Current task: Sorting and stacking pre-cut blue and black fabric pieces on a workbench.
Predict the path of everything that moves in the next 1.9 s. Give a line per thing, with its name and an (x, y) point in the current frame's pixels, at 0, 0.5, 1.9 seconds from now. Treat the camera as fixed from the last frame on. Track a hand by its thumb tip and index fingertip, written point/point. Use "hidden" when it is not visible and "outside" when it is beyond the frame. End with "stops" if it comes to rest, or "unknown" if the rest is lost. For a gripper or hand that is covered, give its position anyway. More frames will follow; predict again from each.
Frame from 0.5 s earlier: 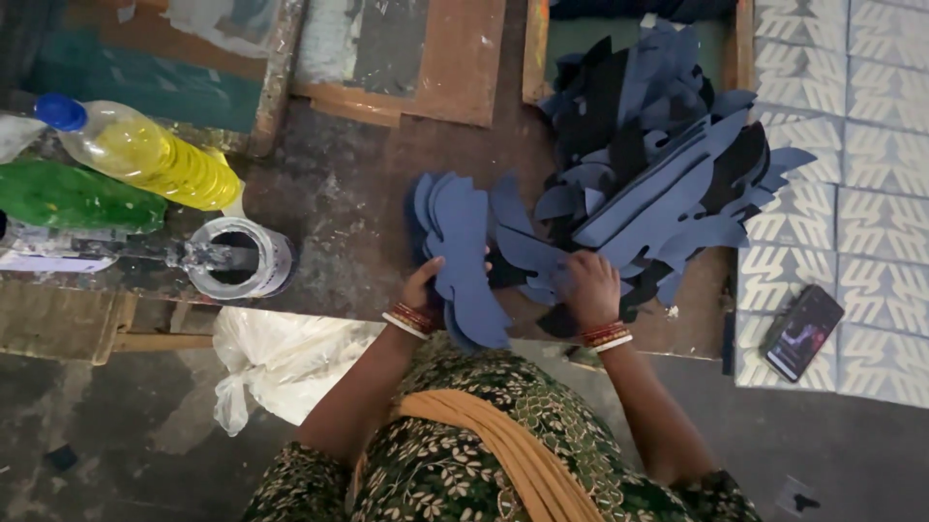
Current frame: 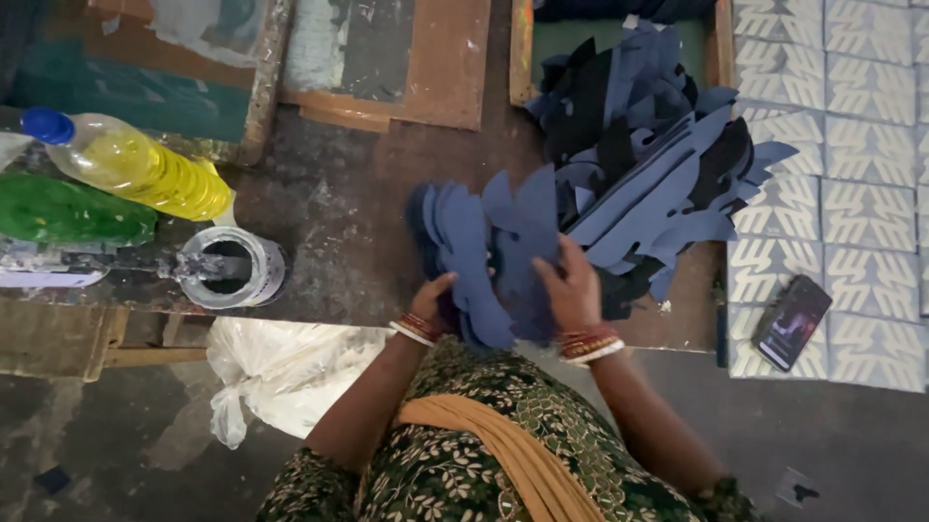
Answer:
stack of blue fabric pieces: (462, 264) (424, 267) (409, 252)
blue fabric cutout: (534, 254) (442, 276) hidden
blue fabric cutout: (499, 203) (499, 203) (516, 214)
left hand: (455, 275)/(479, 262) (399, 274)/(448, 251) (399, 262)/(422, 243)
right hand: (533, 262)/(554, 239) (547, 239)/(551, 227) (509, 221)/(524, 220)

